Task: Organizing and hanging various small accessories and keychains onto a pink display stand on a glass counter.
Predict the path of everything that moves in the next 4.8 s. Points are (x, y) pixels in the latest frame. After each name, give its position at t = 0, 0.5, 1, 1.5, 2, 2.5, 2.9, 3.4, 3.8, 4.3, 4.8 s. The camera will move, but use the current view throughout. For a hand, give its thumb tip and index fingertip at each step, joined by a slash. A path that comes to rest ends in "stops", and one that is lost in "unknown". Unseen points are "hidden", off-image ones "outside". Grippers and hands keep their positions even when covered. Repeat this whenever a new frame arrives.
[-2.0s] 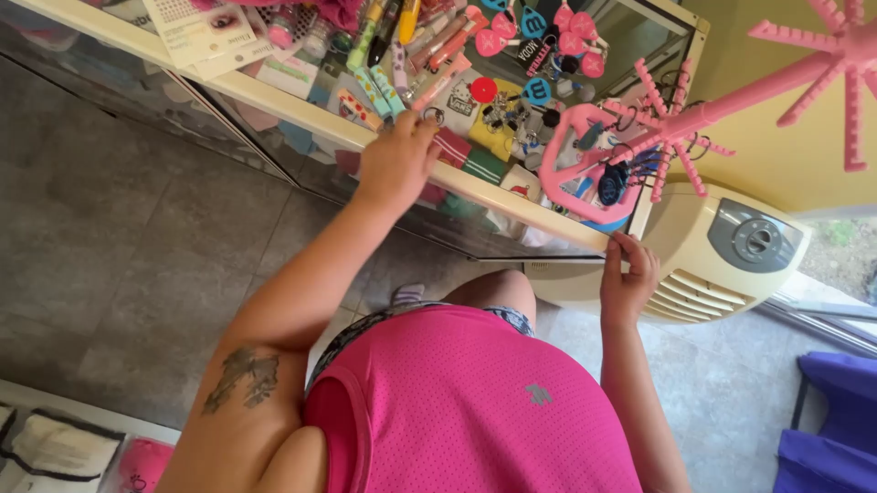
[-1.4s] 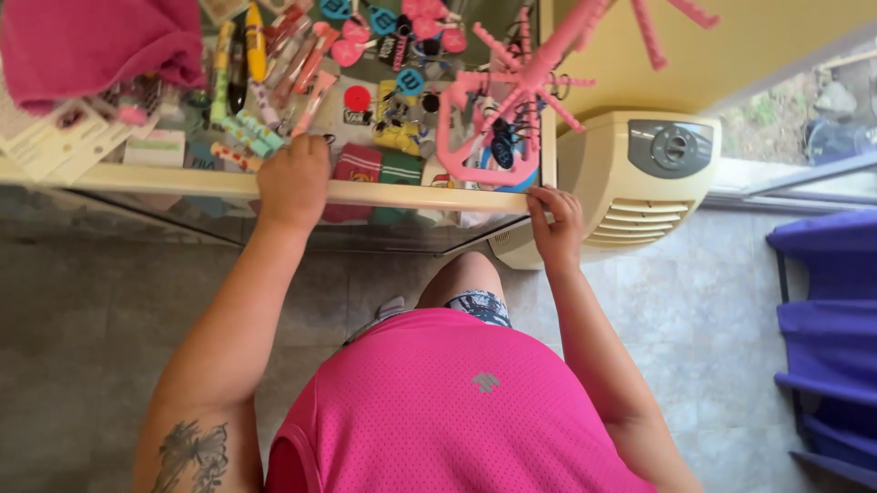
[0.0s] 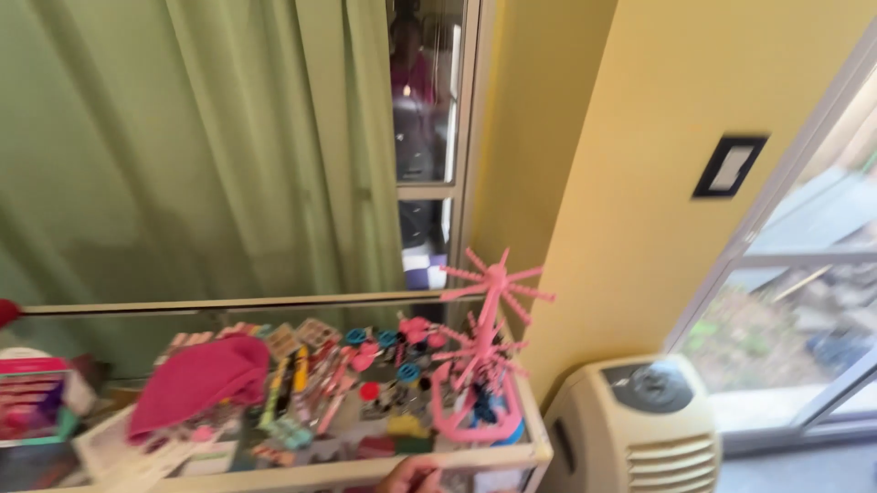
black and yellow keychain: hidden outside (554, 476) (566, 424) (561, 417) (541, 410) (531, 399) (522, 393) stops
left hand: (439, 470)/(441, 463) (472, 474)/(473, 474) (540, 443)/(555, 438) (569, 397)/(579, 384) (562, 431)/(558, 411) (543, 418)/(529, 402) (530, 413)/(518, 404) (517, 405)/(509, 399) stops

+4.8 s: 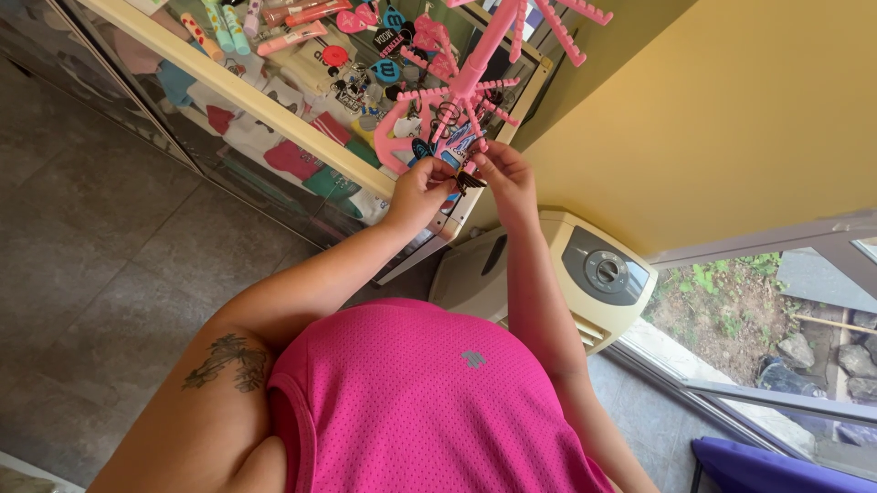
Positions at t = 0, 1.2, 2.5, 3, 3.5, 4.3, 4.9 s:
black and yellow keychain: (469, 177) (468, 175) (462, 166) stops
left hand: (455, 182)/(455, 175) (453, 181)/(451, 174) (444, 188)/(439, 167) (401, 218)/(402, 206) (375, 230)/(377, 219) (367, 233)/(371, 222) (364, 233)/(367, 223)
right hand: (475, 155)/(477, 143) (475, 151)/(481, 136) (474, 166)/(472, 156) (468, 164)/(465, 154) (455, 180)/(462, 157) (454, 166)/(466, 153) (464, 163)/(469, 155)

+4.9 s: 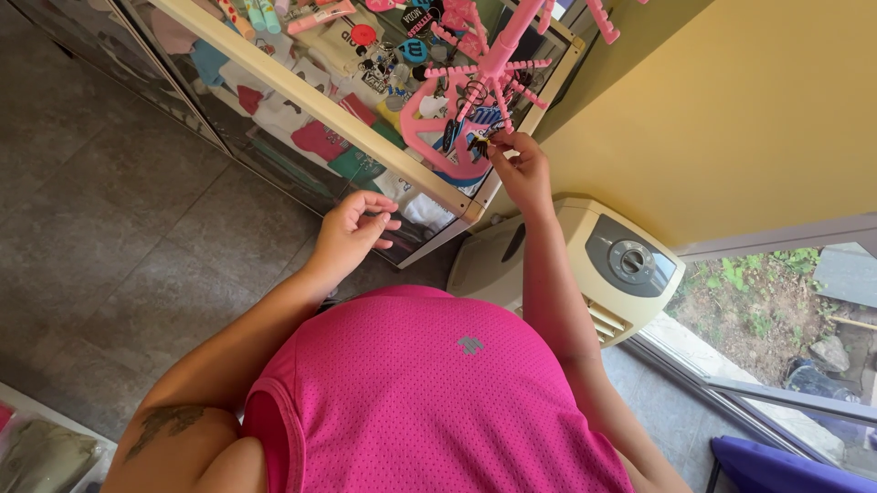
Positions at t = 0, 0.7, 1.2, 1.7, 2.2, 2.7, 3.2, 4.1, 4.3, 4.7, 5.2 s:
black and yellow keychain: (484, 145) (486, 145) (488, 144) (495, 150) (518, 164) (515, 169) (522, 166) (535, 175) (532, 188) (527, 179) (506, 185)
left hand: (387, 215)/(391, 205) (389, 212)/(393, 201) (387, 211)/(391, 200) (393, 209)/(397, 199) (414, 212)/(420, 201) (474, 193)/(475, 180) (525, 178)/(521, 135) (530, 193)/(534, 156) (528, 223)/(534, 170) (522, 221)/(535, 167) (503, 202)/(510, 188)
right hand: (489, 147)/(495, 139) (515, 132)/(519, 115) (517, 125)/(518, 120) (523, 143)/(524, 142) (540, 155)/(545, 158) (537, 161)/(543, 161) (529, 166)/(552, 151) (565, 159)/(569, 150) (573, 157)/(577, 149) (573, 154)/(578, 148) (542, 148)/(545, 143)

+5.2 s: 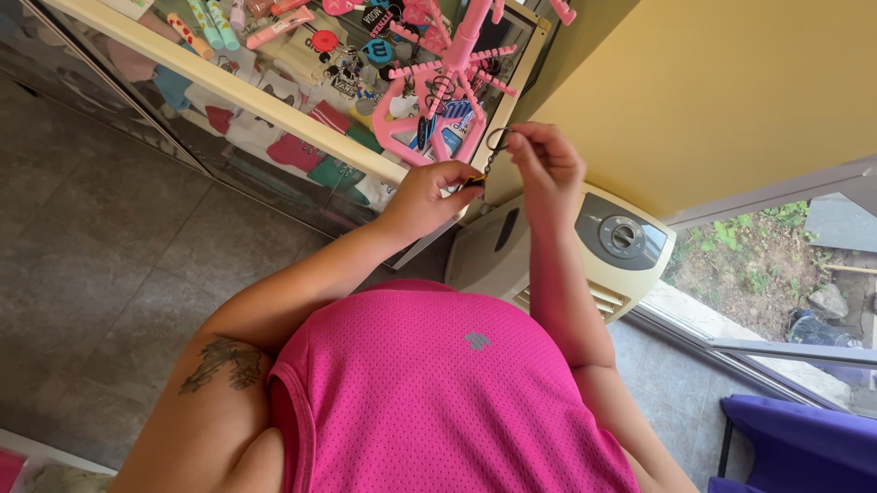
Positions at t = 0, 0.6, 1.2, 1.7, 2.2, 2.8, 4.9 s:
black and yellow keychain: (480, 175) (460, 155) (457, 152) (458, 148) (457, 142) (454, 142) hidden
left hand: (479, 193)/(485, 178) (461, 168)/(463, 159) (462, 164)/(463, 153) (458, 172)/(450, 146) (420, 224)/(420, 201) (377, 225)/(373, 204) outside
right hand: (511, 135)/(514, 129) (489, 114)/(490, 106) (490, 130)/(486, 119) (464, 151)/(465, 142) (466, 142)/(467, 137) (465, 146)/(466, 137) (459, 282)/(462, 276)

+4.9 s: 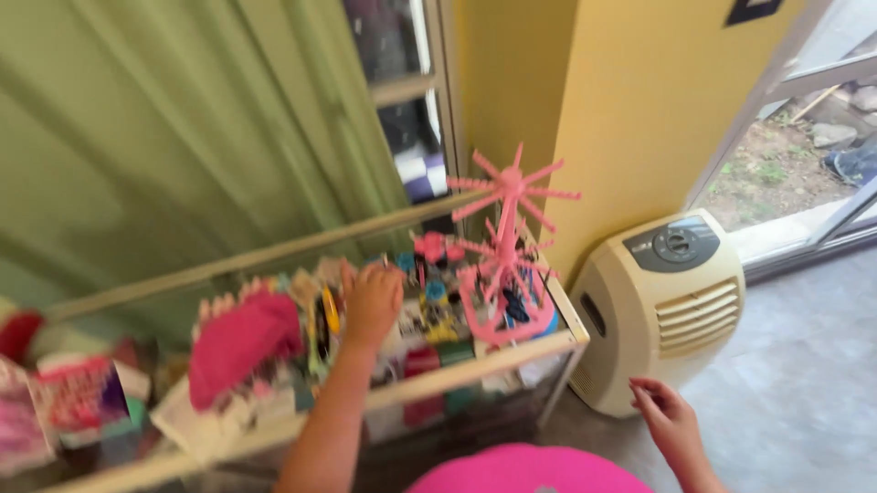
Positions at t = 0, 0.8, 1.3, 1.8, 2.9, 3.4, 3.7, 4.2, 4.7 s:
red round keychain: hidden (409, 316) (486, 368) (496, 368) (523, 342) (567, 278) (555, 268) (547, 256) (548, 261)
left hand: (399, 281)/(401, 283) (416, 314)/(420, 311) (471, 372)/(477, 367) (487, 367)/(491, 350) (511, 357)/(513, 353) (546, 342)/(550, 330) (547, 340)/(552, 331) (548, 318)/(538, 305) (565, 276)/(538, 250)

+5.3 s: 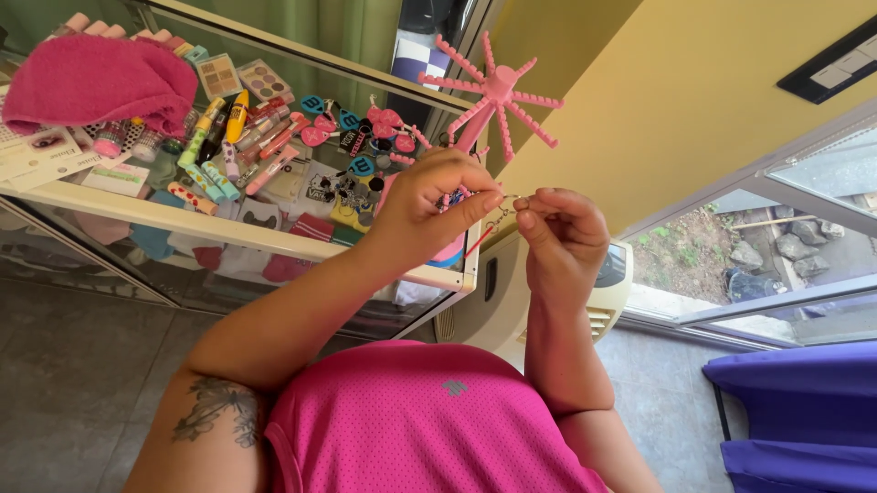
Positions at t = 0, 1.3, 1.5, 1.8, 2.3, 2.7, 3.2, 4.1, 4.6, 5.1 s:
red round keychain: (482, 237) (492, 240) (487, 244) (491, 236) (475, 189) (474, 180) (472, 174) (493, 179) stops
left hand: (498, 200)/(501, 192) (506, 204)/(508, 207) (507, 203)/(508, 209) (506, 218)/(506, 187) (489, 196)/(490, 177) (479, 184)/(484, 166) (478, 178)/(481, 159) (311, 176)/(309, 168) (344, 194)/(337, 169) (346, 213)/(348, 175)
right hand: (521, 215)/(545, 195) (536, 232)/(541, 204) (533, 219)/(537, 209) (525, 212)/(532, 201) (523, 155)/(529, 146) (515, 143)/(518, 134) (510, 151)/(516, 139) (546, 284)/(546, 275) (553, 333)/(554, 324) (521, 341)/(522, 331)

